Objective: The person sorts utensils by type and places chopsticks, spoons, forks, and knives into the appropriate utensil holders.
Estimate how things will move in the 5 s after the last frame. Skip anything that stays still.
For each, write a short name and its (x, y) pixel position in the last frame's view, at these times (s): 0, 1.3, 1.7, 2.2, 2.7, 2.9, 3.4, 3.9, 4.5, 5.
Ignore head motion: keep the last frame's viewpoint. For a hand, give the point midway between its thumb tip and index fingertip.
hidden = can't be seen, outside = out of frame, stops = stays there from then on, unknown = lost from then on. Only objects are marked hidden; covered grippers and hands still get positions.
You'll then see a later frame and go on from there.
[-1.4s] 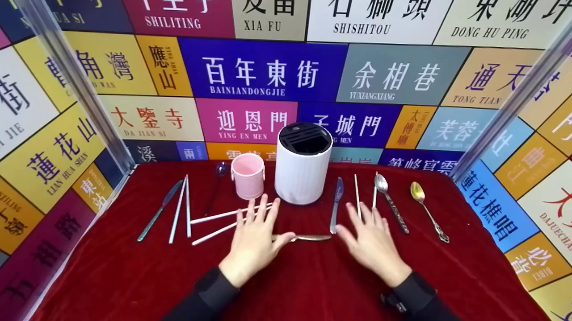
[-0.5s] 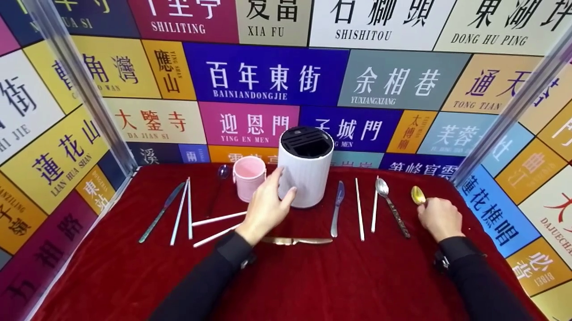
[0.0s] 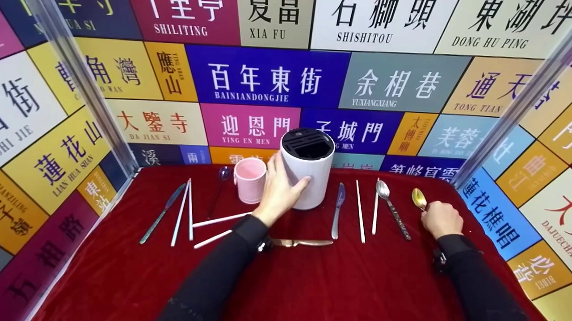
gold spoon: (422, 203) (408, 173) (383, 152) (367, 119) (349, 117) (340, 126) (337, 132) (338, 133) (336, 135) (332, 143)
right hand: (433, 210) (417, 182) (385, 157) (365, 121) (352, 112) (347, 116) (340, 125) (339, 134) (337, 140) (336, 142)

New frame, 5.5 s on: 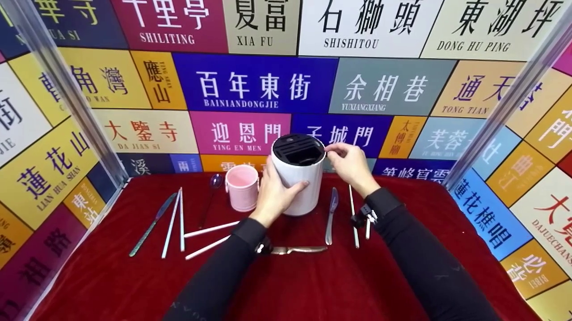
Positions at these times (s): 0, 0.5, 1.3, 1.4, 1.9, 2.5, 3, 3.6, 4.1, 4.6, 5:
pale green chopstick: (368, 228) (368, 228) (368, 228) (368, 228) (368, 228) (368, 228) (369, 211) (364, 199) (352, 159) (340, 131) (325, 122)
right hand: (332, 147) (341, 145) (366, 153) (368, 156) (374, 170) (377, 196) (376, 201) (370, 191) (359, 154) (348, 124) (331, 120)

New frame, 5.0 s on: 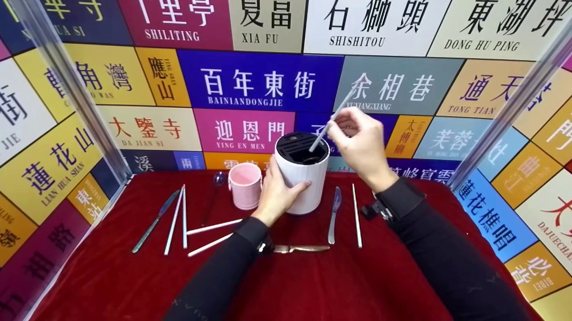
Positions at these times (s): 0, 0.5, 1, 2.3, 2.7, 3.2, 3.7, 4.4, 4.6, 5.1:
pale green chopstick: (332, 120) (309, 132) (306, 139) (294, 151) stops
right hand: (336, 119) (314, 135) (309, 144) (326, 146) (342, 150) (355, 164) (362, 177) (362, 206) stops

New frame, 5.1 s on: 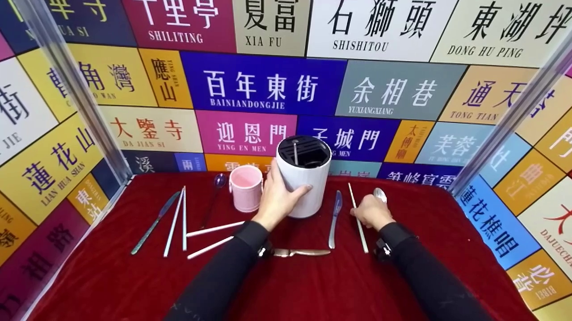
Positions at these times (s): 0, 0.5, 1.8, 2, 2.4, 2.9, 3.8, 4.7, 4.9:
pale green chopstick: (358, 218) (354, 197) (350, 123) (337, 125) (319, 132) (305, 144) (298, 154) stops
right hand: (361, 211) (357, 188) (352, 124) (339, 125) (321, 134) (309, 148) (318, 149) (341, 157) (348, 159)

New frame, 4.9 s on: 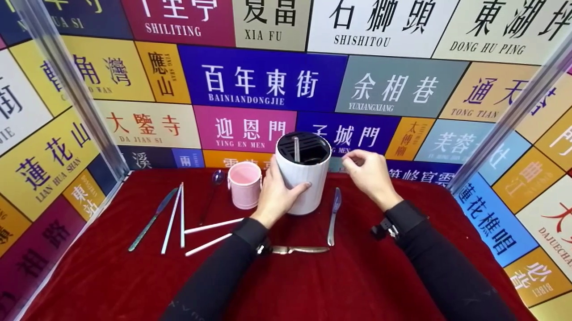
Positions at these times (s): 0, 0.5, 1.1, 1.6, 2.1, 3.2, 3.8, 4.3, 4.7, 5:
silver table knife: (333, 216) (333, 216) (333, 216) (333, 216) (333, 217) (335, 221) (341, 216) (344, 204) (339, 209) (322, 210)
left hand: (297, 164) (297, 164) (297, 165) (297, 165) (297, 165) (292, 169) (287, 167) (254, 159) (230, 171) (244, 175)
right hand: (348, 156) (355, 173) (340, 211) (339, 215) (338, 215) (340, 212) (346, 214) (351, 206) (344, 210) (330, 214)

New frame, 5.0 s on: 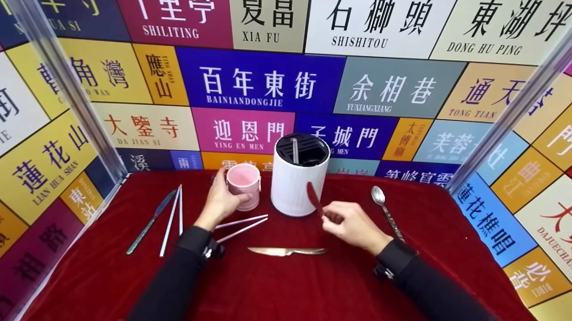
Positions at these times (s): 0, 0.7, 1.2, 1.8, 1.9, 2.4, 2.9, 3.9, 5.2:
silver table knife: (321, 211) (287, 203) (269, 183) (252, 173) (252, 174) (245, 173) (238, 174) (235, 164) (235, 164)
right hand: (329, 215) (296, 206) (275, 182) (257, 168) (256, 169) (250, 176) (248, 180) (257, 189) (341, 195)

